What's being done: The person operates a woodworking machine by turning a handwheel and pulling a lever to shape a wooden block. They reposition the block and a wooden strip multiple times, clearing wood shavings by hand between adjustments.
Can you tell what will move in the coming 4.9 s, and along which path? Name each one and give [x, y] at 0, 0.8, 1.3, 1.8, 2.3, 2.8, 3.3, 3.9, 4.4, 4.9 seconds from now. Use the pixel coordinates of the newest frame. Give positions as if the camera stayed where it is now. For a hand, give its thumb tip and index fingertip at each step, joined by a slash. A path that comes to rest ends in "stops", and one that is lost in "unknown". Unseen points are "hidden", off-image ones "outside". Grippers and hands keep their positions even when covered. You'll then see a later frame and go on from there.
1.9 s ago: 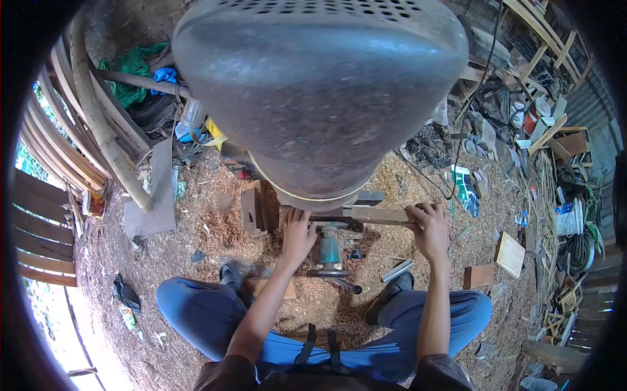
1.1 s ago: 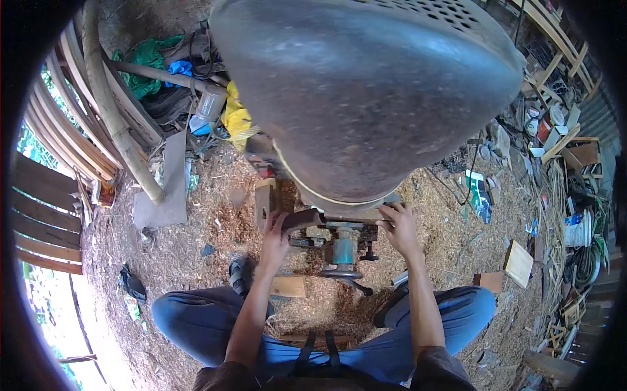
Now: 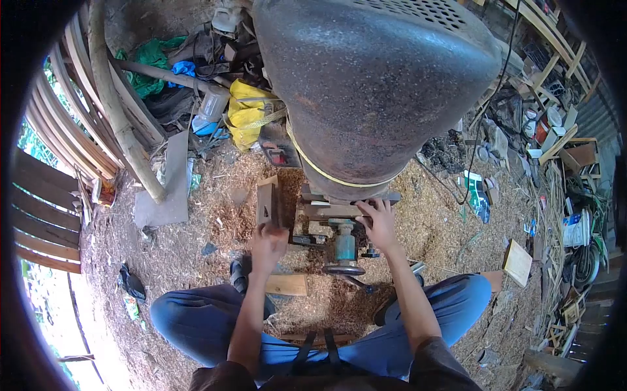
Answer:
long brown wooden block: [335, 210] [343, 207] [353, 210] [347, 211] [364, 215] [372, 215] [369, 212] [356, 214] stops
short reddish wooden block: [275, 236] [261, 244] stops
thin pale wooden strip: [416, 265] [416, 265] [416, 265] [416, 265] [416, 265] [448, 254] [454, 183] [404, 184] [295, 202] [306, 202]
thin pale wooden strip: [418, 269] [418, 269] [418, 269] [418, 269] [418, 269] [454, 255] [454, 186] [418, 182] [405, 190] [377, 201]
left hand: [279, 242]/[271, 222] [326, 209]/[326, 201] [331, 209]/[329, 203] [327, 218]/[327, 206] [347, 226]/[345, 210] [391, 247]/[394, 238] [338, 221]/[340, 206] [317, 220]/[315, 208] [292, 222]/[295, 205] [341, 213]/[331, 202]
right hand: [359, 217]/[359, 203] [362, 213]/[364, 199] [377, 214]/[379, 200] [370, 220]/[372, 204] [418, 258]/[423, 249] [408, 268]/[411, 259] [407, 205]/[414, 196] [383, 203]/[393, 193] [383, 210]/[386, 197] [373, 208]/[376, 202]

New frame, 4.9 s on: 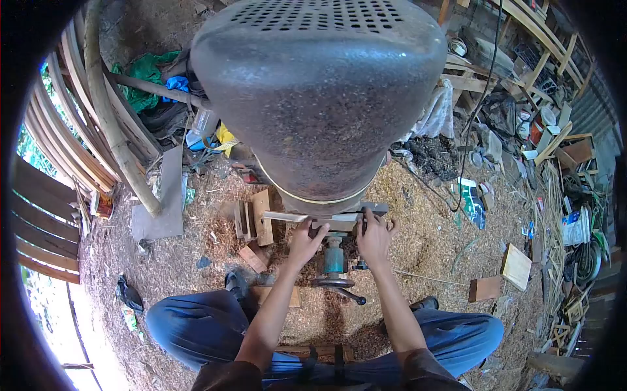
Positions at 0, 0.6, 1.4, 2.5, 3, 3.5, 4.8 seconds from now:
thin pale wooden strip: [288, 217] [282, 217] [280, 216] [272, 230] stops
thin pale wooden strip: [343, 217] [347, 218] hidden hidden hidden [356, 216] [346, 216]
left hand: [328, 226]/[319, 215] [313, 224]/[302, 210] [312, 222]/[306, 216] [308, 235]/[306, 226] [309, 237]/[307, 221] [311, 220]/[309, 222] [318, 220]/[312, 211]
right hand: [361, 220]/[364, 214] [360, 224]/[361, 218] [363, 220]/[365, 216] [354, 221]/[358, 217] [350, 231]/[356, 219] [364, 216]/[373, 226] [363, 219]/[368, 212]

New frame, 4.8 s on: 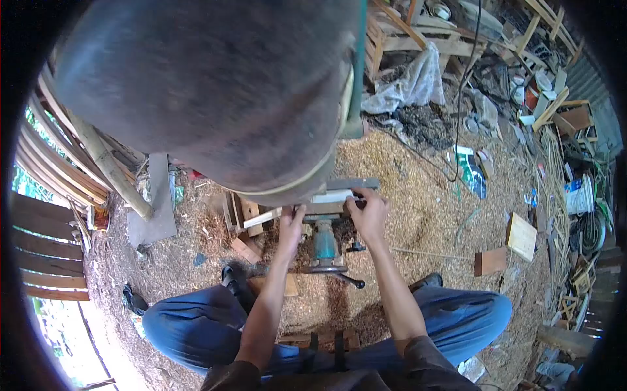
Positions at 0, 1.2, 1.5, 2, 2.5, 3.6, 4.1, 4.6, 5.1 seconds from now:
left hand: [303, 204]/[297, 195] [306, 208]/[297, 197] [312, 211]/[298, 202] [303, 215]/[285, 204] [305, 209]/[285, 196] [300, 211]/[287, 199] [302, 210]/[285, 195] [299, 213]/[287, 198] [299, 210]/[286, 193]
right hand: [351, 198]/[356, 190] [349, 199]/[351, 201] [352, 202]/[359, 193] [353, 209]/[365, 198] [345, 205]/[361, 194] [347, 205]/[370, 191] [325, 273]/[323, 262] [339, 273]/[341, 258] [347, 273]/[345, 260]

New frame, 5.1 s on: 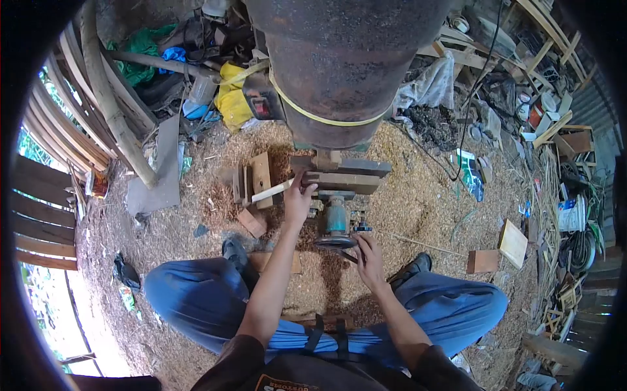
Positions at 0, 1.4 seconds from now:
right hand: [356, 248]/[355, 234] [326, 247]/[320, 236]

